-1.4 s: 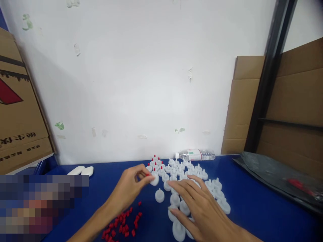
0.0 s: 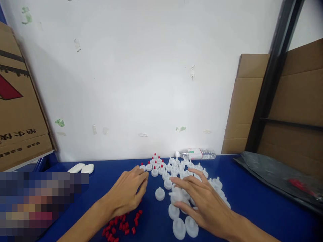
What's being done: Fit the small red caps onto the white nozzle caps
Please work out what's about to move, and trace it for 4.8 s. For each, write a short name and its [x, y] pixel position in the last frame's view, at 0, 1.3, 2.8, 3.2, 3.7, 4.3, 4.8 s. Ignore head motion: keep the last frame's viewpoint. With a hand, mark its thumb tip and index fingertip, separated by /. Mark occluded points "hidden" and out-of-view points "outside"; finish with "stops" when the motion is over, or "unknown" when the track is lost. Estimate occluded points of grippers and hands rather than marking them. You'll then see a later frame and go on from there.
white nozzle cap: [143, 168] hidden [146, 171] [165, 191] [175, 202] [182, 192] [173, 214]
left hand: [147, 182]/[145, 190] [139, 177]/[148, 166] [142, 172]/[144, 174] [154, 196]/[165, 193] [167, 198]/[168, 194] [146, 179]/[145, 186] [145, 185]/[142, 192]
right hand: [178, 201]/[171, 180] [171, 234]/[158, 198] outside/[148, 205] [167, 215]/[170, 187] [168, 207]/[163, 185] [180, 191]/[177, 187] [170, 216]/[166, 217]

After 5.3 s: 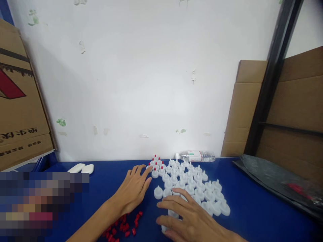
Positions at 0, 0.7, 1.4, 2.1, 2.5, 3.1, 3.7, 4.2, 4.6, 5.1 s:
white nozzle cap: [155, 173] [152, 180] [176, 203] [186, 173] [177, 197] [167, 202] [165, 206] stops
white nozzle cap: [161, 172] [161, 172] [161, 172] [161, 172] [161, 172] [161, 172] [161, 172] [165, 167] [180, 198] [180, 188]
small red cap: [161, 167] [161, 167] [161, 167] [161, 167] [161, 167] [161, 167] [161, 167] [163, 161] [159, 166] [153, 174]
left hand: [149, 178]/[153, 168] [150, 178]/[154, 175] [168, 200]/[168, 212] [147, 169]/[141, 183] [142, 188]/[140, 192] [142, 188]/[139, 194] [149, 170]/[152, 174] [163, 163]/[162, 165] [175, 194]/[173, 201] [168, 181]/[163, 203]
right hand: [167, 227]/[159, 222] [170, 222]/[163, 224] [174, 205]/[169, 194] [188, 178]/[181, 169] [177, 200]/[171, 200] [173, 201]/[166, 202] [176, 205]/[166, 201] [179, 203]/[172, 201] [177, 201]/[172, 188] [182, 186]/[177, 181]

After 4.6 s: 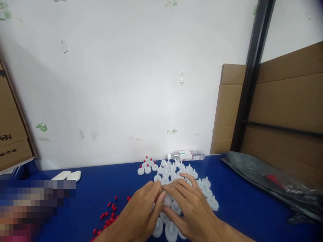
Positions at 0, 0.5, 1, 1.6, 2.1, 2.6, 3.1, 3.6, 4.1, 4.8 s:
white nozzle cap: [167, 200] [166, 190] hidden hidden hidden hidden hidden hidden hidden hidden
white nozzle cap: [141, 171] [141, 171] [141, 171] [141, 171] [141, 171] [137, 171] [168, 187] [169, 189] [185, 163] [168, 192]
small red cap: [149, 169] [142, 177] [135, 186] hidden hidden hidden hidden hidden hidden hidden
small red cap: [141, 166] [141, 166] [141, 166] [141, 166] hidden hidden hidden [160, 187] [147, 187] [134, 187]
left hand: [164, 195]/[163, 203] [156, 184]/[152, 206] [136, 187]/[135, 194] [141, 182]/[138, 191] [141, 169]/[142, 168] [143, 168]/[142, 161] [166, 182]/[162, 181] [164, 190]/[166, 194] [143, 166]/[137, 182] [134, 190]/[133, 194]
right hand: [165, 203]/[160, 190] [171, 187]/[166, 182] [175, 181]/[175, 182] [177, 197]/[181, 203] [178, 199]/[180, 205] [176, 204]/[180, 205] [167, 197]/[164, 172] [167, 197]/[160, 177] [184, 165]/[180, 161] [170, 197]/[165, 197]

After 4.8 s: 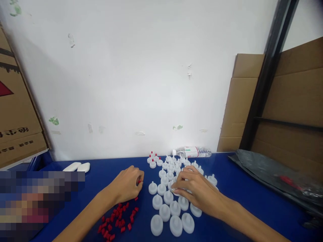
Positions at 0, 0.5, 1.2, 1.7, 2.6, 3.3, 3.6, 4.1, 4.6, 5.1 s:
white nozzle cap: [153, 165] [153, 165] [153, 165] [178, 179] [176, 185] hidden hidden hidden hidden hidden
white nozzle cap: [150, 160] [150, 160] [150, 160] [150, 160] [150, 160] [150, 160] [149, 162] [185, 174] [184, 175] [180, 179]
small red cap: [150, 155] [150, 155] [150, 155] [150, 155] [150, 155] [160, 159] [166, 161] [179, 165] [178, 169] [176, 174]
left hand: [139, 182]/[138, 187] [143, 177]/[139, 184] [157, 162]/[154, 161] [178, 172]/[173, 181] [177, 178]/[167, 187] [150, 157]/[152, 153] [150, 163]/[150, 157] [181, 169]/[180, 170] [187, 170]/[169, 179] [183, 173]/[161, 174]
right hand: [175, 191]/[170, 191] [174, 191]/[171, 194] [177, 182]/[172, 184] [176, 182]/[174, 172] [174, 189]/[172, 164] [180, 182]/[172, 167] [180, 182]/[172, 171] [177, 177]/[177, 161] [182, 178]/[178, 168] [179, 178]/[175, 169]

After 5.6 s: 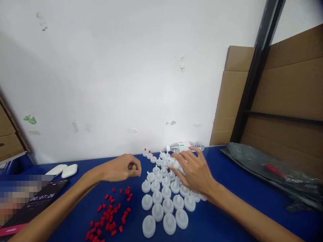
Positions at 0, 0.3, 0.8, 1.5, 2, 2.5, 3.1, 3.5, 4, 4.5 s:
white nozzle cap: [153, 159] [153, 159] [153, 159] [153, 159] [157, 158] [172, 169] [174, 165] [172, 177] [134, 169] [139, 170]
left hand: [142, 173]/[136, 179] [143, 178]/[142, 184] [170, 161]/[168, 167] [151, 154]/[149, 148] [155, 150]/[155, 153] [176, 163]/[160, 175] [132, 177]/[133, 178] [171, 174]/[170, 171] [135, 164]/[136, 167] [150, 154]/[150, 148]
right hand: [174, 163]/[174, 155] [173, 173]/[167, 158] [171, 173]/[170, 150] [180, 170]/[170, 156] [171, 170]/[171, 149] [170, 173]/[170, 165] [172, 169]/[170, 159] [168, 181]/[166, 159] [172, 180]/[164, 163] [173, 180]/[162, 168]

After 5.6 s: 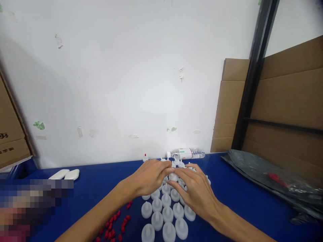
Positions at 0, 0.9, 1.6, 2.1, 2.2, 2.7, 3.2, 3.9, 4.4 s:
white nozzle cap: [173, 177] [170, 181] [159, 186] [161, 191] [161, 192] [162, 196] [164, 199] [165, 198] hidden
white nozzle cap: [146, 158] [146, 158] [146, 158] [146, 158] [146, 158] [146, 158] [147, 159] [149, 161] [170, 193]
left hand: [175, 168]/[165, 178] [140, 174]/[131, 183] [152, 178]/[144, 181] [157, 187]/[155, 189] [158, 188]/[154, 188] [141, 160]/[146, 154] [145, 161]/[150, 154] [147, 158]/[147, 160] [158, 190]/[156, 194]
right hand: [171, 180]/[169, 173] [169, 181]/[166, 179] [171, 188]/[161, 191] [176, 190]/[164, 197] [175, 190]/[165, 198] [169, 191]/[165, 200] [171, 192]/[167, 200] [169, 184]/[164, 169] [164, 199]/[164, 186]

